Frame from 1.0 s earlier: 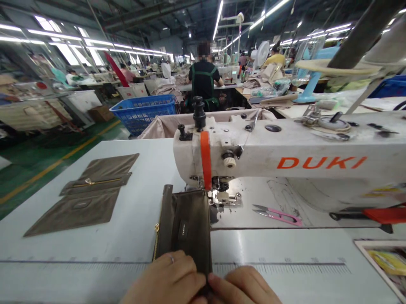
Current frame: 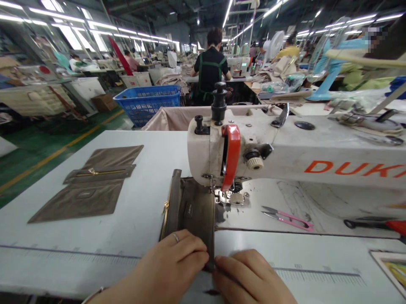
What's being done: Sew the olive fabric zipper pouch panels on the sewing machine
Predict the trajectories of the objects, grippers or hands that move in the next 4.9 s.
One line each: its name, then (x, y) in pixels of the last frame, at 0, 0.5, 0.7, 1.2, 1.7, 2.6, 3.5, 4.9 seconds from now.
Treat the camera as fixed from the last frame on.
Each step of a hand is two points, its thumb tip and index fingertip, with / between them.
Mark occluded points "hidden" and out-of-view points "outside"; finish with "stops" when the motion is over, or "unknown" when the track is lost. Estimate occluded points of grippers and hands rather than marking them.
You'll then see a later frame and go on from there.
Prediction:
olive fabric zipper pouch: (190, 215) (191, 213) (191, 213) (192, 212) (192, 195) (188, 165) (183, 162) (176, 224)
left hand: (204, 263)/(211, 268) (204, 265)/(212, 272) (206, 264)/(214, 273) (207, 267)/(209, 276) (205, 243)/(213, 245) (207, 195)/(214, 199) (203, 194)/(211, 191) (204, 253)/(219, 239)

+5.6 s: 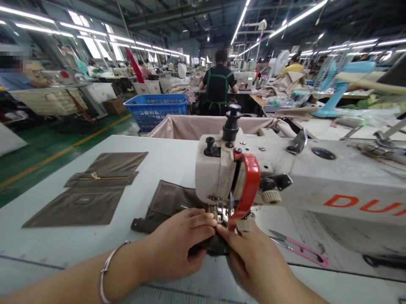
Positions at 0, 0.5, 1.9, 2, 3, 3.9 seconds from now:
olive fabric zipper pouch: (178, 209) (177, 208) (178, 201) (179, 198) (179, 192) (181, 204)
left hand: (204, 249)/(219, 236) (210, 243)/(216, 233) (214, 223)/(220, 228) (214, 221)/(219, 225) (210, 214)/(215, 217) (178, 293)/(188, 219)
right hand: (236, 248)/(215, 230) (236, 248)/(217, 234) (229, 232)/(218, 233) (228, 229)/(217, 229) (228, 223)/(218, 221) (236, 226)/(228, 225)

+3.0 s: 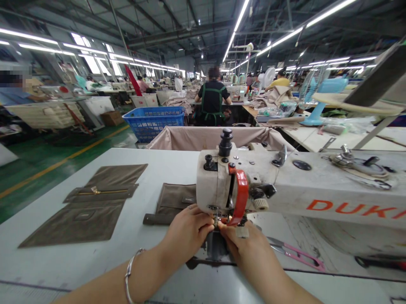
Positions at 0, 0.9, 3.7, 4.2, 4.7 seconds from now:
olive fabric zipper pouch: (179, 203) (182, 215) hidden hidden hidden
olive fabric zipper pouch: (95, 200) (95, 200) hidden hidden outside
left hand: (210, 224)/(215, 227) outside/(188, 230) unknown
right hand: (228, 232)/(218, 231) (235, 235)/(228, 235) outside unknown

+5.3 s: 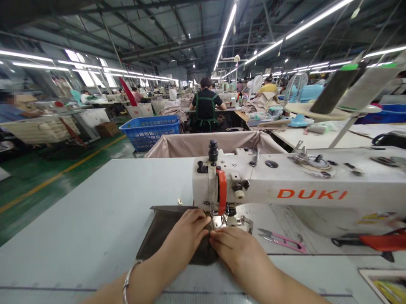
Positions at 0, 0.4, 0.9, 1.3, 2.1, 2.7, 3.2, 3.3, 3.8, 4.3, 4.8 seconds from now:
olive fabric zipper pouch: (174, 233) (175, 235) (176, 231) (175, 230) (179, 230) (179, 229) (180, 218) (180, 217) (181, 216) (182, 208) (182, 200)
left hand: (206, 228)/(214, 223) (206, 233)/(215, 223) (207, 232)/(217, 223) (207, 231)/(216, 224) (205, 253)/(218, 244) (211, 252)/(224, 243) (211, 241)/(221, 236) (211, 243)/(219, 236) (209, 249)/(216, 249) (209, 238)/(215, 237) (209, 220)/(212, 223)
right hand: (216, 249)/(208, 242) (218, 247)/(208, 244) (218, 248)/(207, 246) (217, 248)/(207, 246) (226, 258)/(228, 262) (219, 259)/(217, 266) (218, 255)/(214, 259) (219, 252)/(215, 256) (226, 254)/(217, 254) (226, 248)/(213, 238) (226, 244)/(215, 229)

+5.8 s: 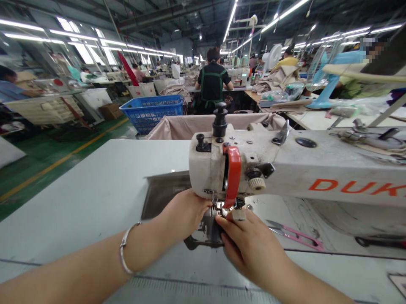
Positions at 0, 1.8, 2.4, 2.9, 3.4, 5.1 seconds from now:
olive fabric zipper pouch: (173, 193) (187, 246) (190, 242) (188, 233) (188, 238) (190, 208)
left hand: (206, 203)/(214, 206) outside/(198, 268) (182, 278)/(216, 257) (208, 283)/(220, 263) outside/(219, 303) (208, 256)/(216, 261)
right hand: (228, 235)/(216, 220) outside/(206, 289) outside unknown

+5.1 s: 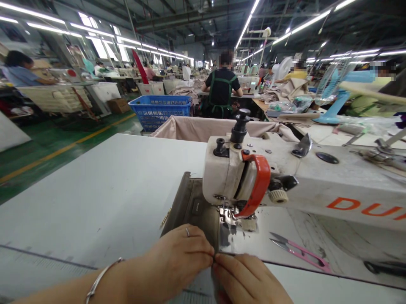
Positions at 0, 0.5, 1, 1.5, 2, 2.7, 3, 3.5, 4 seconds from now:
olive fabric zipper pouch: (193, 211) (192, 191) (190, 179) (186, 179) (178, 246) (175, 214) (179, 206) (180, 204) (180, 200)
left hand: (210, 264)/(217, 269) (213, 232)/(219, 234) (213, 210)/(216, 212) (211, 212)/(217, 210) (214, 297)/(222, 259) (210, 248)/(223, 234) (211, 238)/(221, 226) (216, 235)/(220, 232) (218, 223)/(221, 227)

